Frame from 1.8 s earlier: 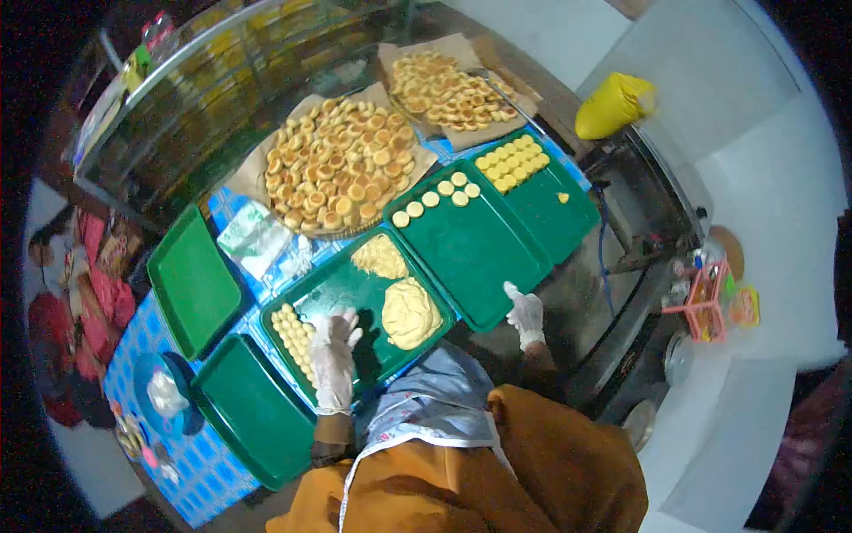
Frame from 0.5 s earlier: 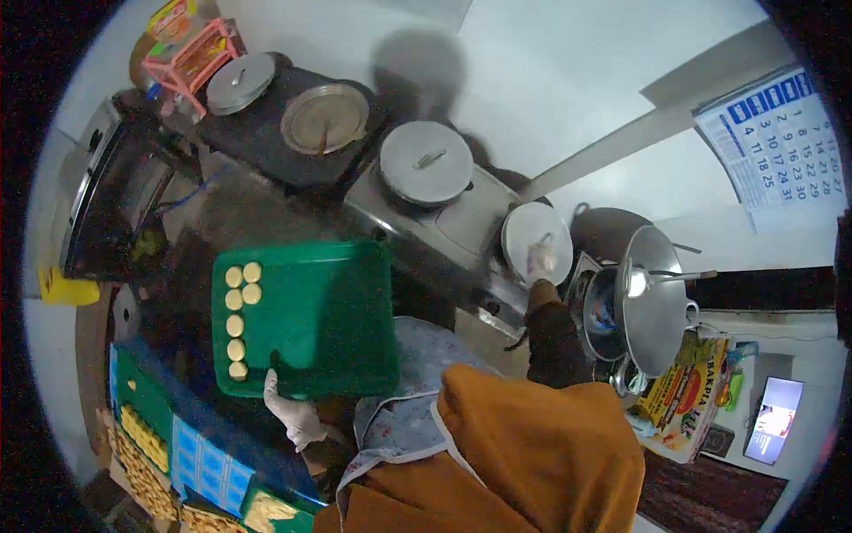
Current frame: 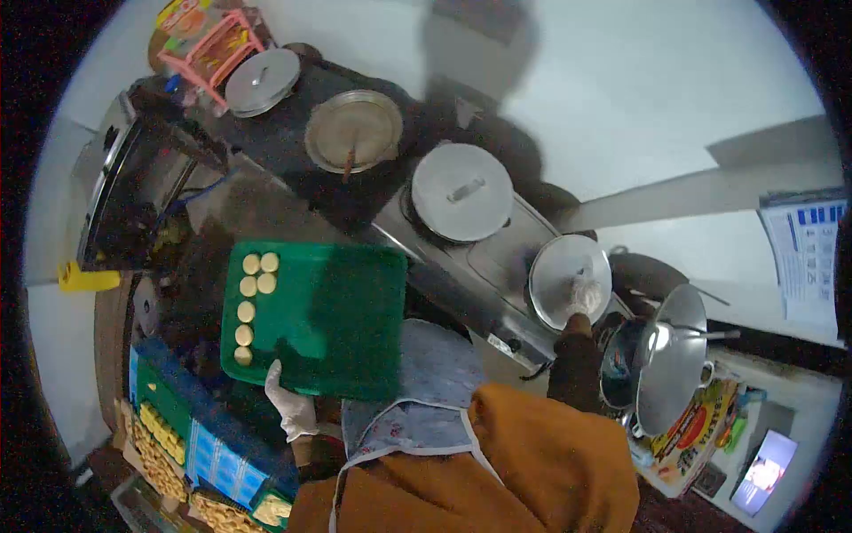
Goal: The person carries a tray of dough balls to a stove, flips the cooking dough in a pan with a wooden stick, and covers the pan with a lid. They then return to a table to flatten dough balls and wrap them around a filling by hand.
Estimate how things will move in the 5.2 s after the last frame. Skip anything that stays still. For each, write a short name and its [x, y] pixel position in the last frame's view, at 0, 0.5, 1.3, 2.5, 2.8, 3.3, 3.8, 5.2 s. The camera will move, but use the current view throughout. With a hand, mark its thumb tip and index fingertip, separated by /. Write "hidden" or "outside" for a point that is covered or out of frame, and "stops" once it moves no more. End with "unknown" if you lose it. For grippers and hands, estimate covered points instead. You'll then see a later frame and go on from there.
green plastic tray: [315, 320] [269, 259] [334, 202] [501, 267] [500, 266] [516, 274] stops
round aluminium lid: [571, 281] [369, 140] [356, 127] stops
pale dough disc: [250, 264] [250, 264] [250, 264] [250, 264] [250, 264] [546, 234] [600, 270] [591, 277]
pale dough disc: [269, 263] [269, 263] [385, 164] [557, 263] [567, 257] [578, 254] stops
pale dough disc: [266, 282] [266, 282] [266, 282] [266, 282] [266, 282] [266, 282] [266, 282] [597, 296]
left hand: [293, 368]/[281, 357] [239, 305]/[231, 293] [287, 221]/[289, 203] [466, 251]/[461, 241] [465, 254]/[462, 244] [485, 265]/[487, 252] [484, 262]/[483, 251] [478, 267]/[476, 256]
right hand: [567, 282]/[574, 286] [365, 134]/[379, 133] [368, 139]/[367, 135] [566, 255]/[571, 258] [577, 252]/[581, 252] [546, 238]/[552, 231] [597, 266]/[599, 269] [598, 290]/[601, 296]

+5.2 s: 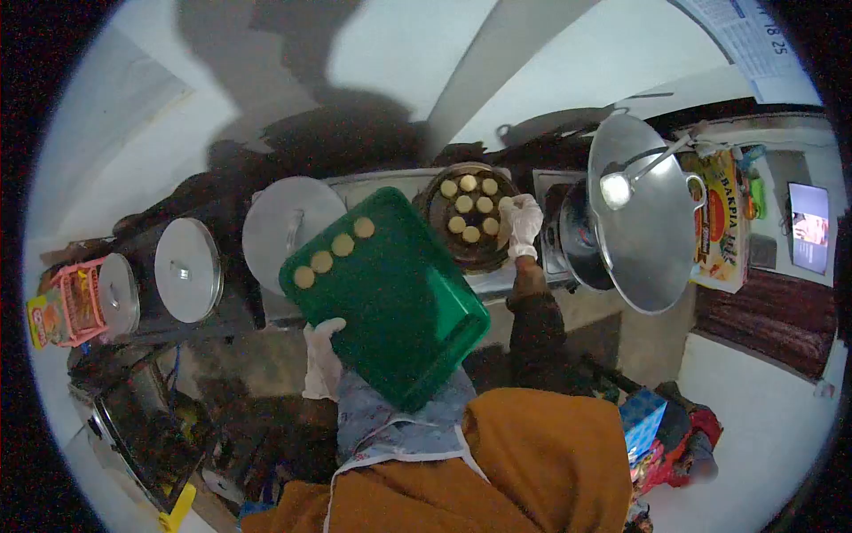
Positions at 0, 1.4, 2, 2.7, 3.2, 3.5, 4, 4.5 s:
green plastic tray: [386, 297] [385, 303] [394, 301] [370, 308] [363, 311] [378, 310] [370, 312] [360, 312]
pale dough disc: [342, 244] [342, 244] [342, 244] [342, 244] [342, 244] [342, 244] [409, 236] [429, 226]
pale dough disc: [363, 228] [363, 228] [363, 228] [438, 207] stops
left hand: [337, 327]/[333, 311] [342, 332]/[337, 316] [352, 321]/[351, 309] [334, 348]/[325, 333] [327, 345]/[319, 330] [340, 335]/[335, 321] [337, 356]/[331, 343] [327, 347]/[320, 331]
right hand: [503, 199]/[513, 201] [448, 189]/[453, 183] [411, 226]/[412, 216] [441, 203]/[447, 202] [436, 199]/[444, 198] [367, 244]/[371, 234] [400, 233]/[409, 227] [434, 221]/[441, 223]

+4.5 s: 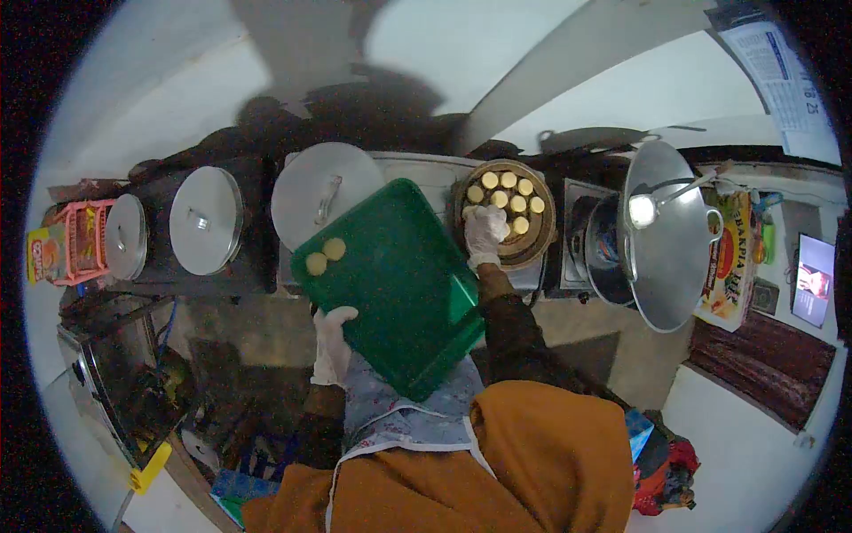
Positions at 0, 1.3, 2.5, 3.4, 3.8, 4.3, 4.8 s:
green plastic tray: [390, 286] [394, 292] [395, 315] [401, 294] [404, 290] stops
pale dough disc: [315, 264] [315, 264] [458, 279] [498, 250] stops
pale dough disc: [334, 248] [475, 235] stops
right hand: [470, 210]/[477, 214] [481, 235]/[486, 234] [459, 267]/[464, 257] [495, 233]/[508, 222] [486, 217]/[498, 212] [498, 201]/[507, 197] [492, 213]/[500, 211]

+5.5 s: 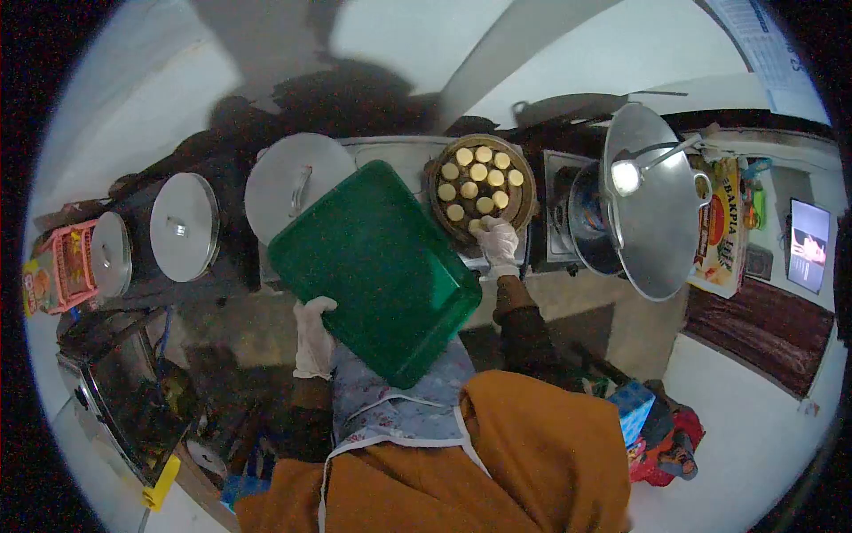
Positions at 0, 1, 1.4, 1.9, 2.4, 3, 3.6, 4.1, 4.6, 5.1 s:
green plastic tray: [375, 272] [336, 290] [268, 388] [310, 490] [334, 520] [331, 532] stops
round aluminium lid: [184, 227] [184, 227] [184, 227] [184, 227] [184, 227] [184, 227] [184, 227] [184, 227] [185, 229] [328, 165]
left hand: [328, 310]/[321, 296] [292, 356]/[290, 339] [312, 466]/[316, 451] [359, 523]/[356, 520] outside/[367, 530] outside [238, 493]/[212, 480] [187, 438]/[151, 406] [214, 386]/[210, 368] [226, 378]/[226, 367]
right hand: [470, 227]/[480, 226] [400, 241]/[395, 227] [279, 344]/[279, 334] [282, 481]/[282, 472] [306, 414]/[315, 412] [341, 306]/[342, 302] [318, 204]/[320, 201] [226, 229]/[229, 213] [171, 232]/[177, 218] [319, 156]/[342, 154]

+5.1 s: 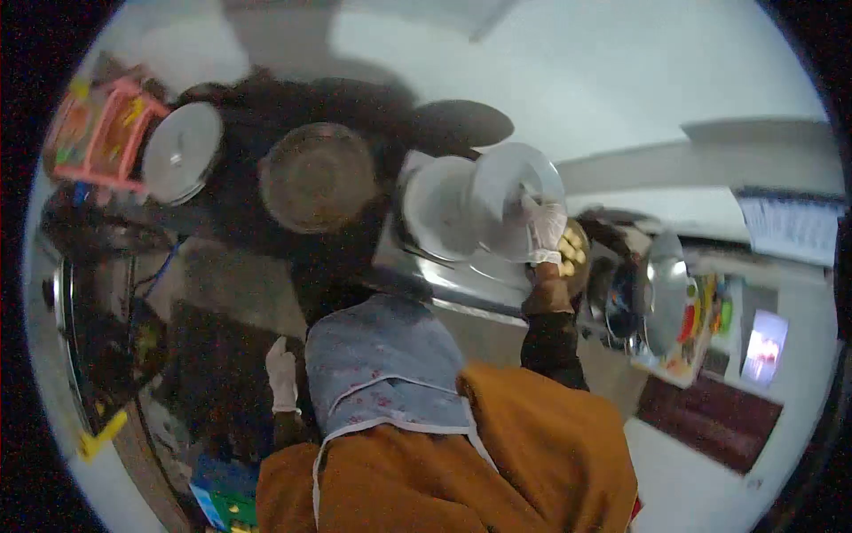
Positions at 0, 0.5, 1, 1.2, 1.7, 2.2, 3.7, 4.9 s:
round aluminium lid: [515, 203] [572, 257] stops
round aluminium lid: [442, 207] [442, 207] [442, 207] [452, 208] [569, 220] [504, 230] [319, 177] [319, 177]
small wooden-handled spatula: hidden hidden hidden hidden hidden hidden [322, 176] [484, 234]
left hand: [286, 349]/[287, 337] [379, 320]/[378, 313] [385, 337]/[378, 333] [379, 331]/[372, 324] [356, 382]/[353, 375] [343, 370]/[342, 361] [341, 204]/[339, 210] [462, 223]/[460, 211]
right hand: [523, 195]/[528, 200] [576, 255]/[579, 259] [546, 227]/[550, 215] [459, 215]/[454, 205] [574, 220]/[576, 216] [509, 229]/[517, 228] [337, 213]/[336, 203] [483, 255]/[484, 250]

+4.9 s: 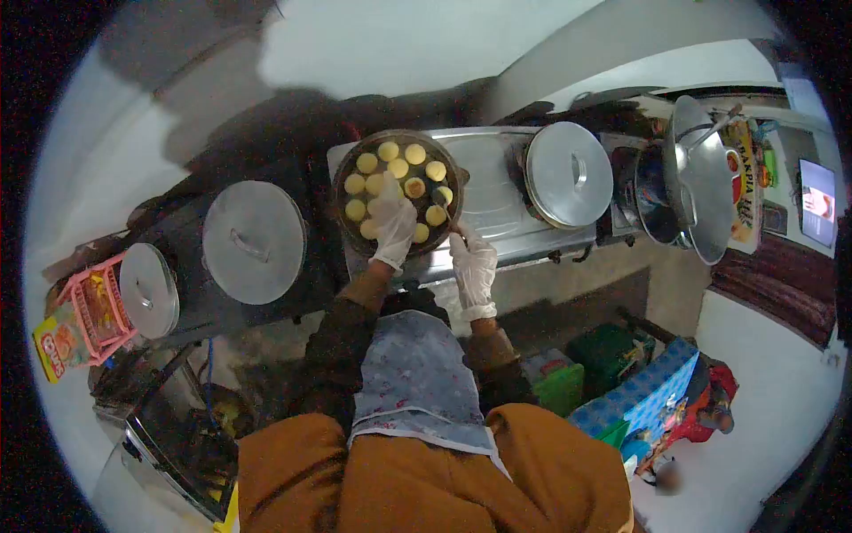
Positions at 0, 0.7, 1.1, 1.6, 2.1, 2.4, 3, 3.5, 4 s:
small wooden-handled spatula: [446, 209] [421, 191] [416, 169] [400, 175] [393, 187] [372, 190] [398, 202] [415, 216] [413, 212]
left hand: [416, 206]/[408, 192] [401, 185]/[395, 173] [391, 165]/[385, 151] [362, 172]/[356, 163] [348, 187]/[342, 179] [350, 197]/[344, 186] [368, 200]/[364, 185] [385, 201]/[380, 187] [369, 198]/[363, 181]
right hand: [454, 235]/[455, 226] [428, 205]/[435, 193] [419, 182]/[426, 172] [406, 195]/[413, 183] [400, 205]/[404, 193] [382, 208]/[387, 192] [400, 218]/[407, 208] [420, 233]/[426, 220] [422, 235]/[429, 221]

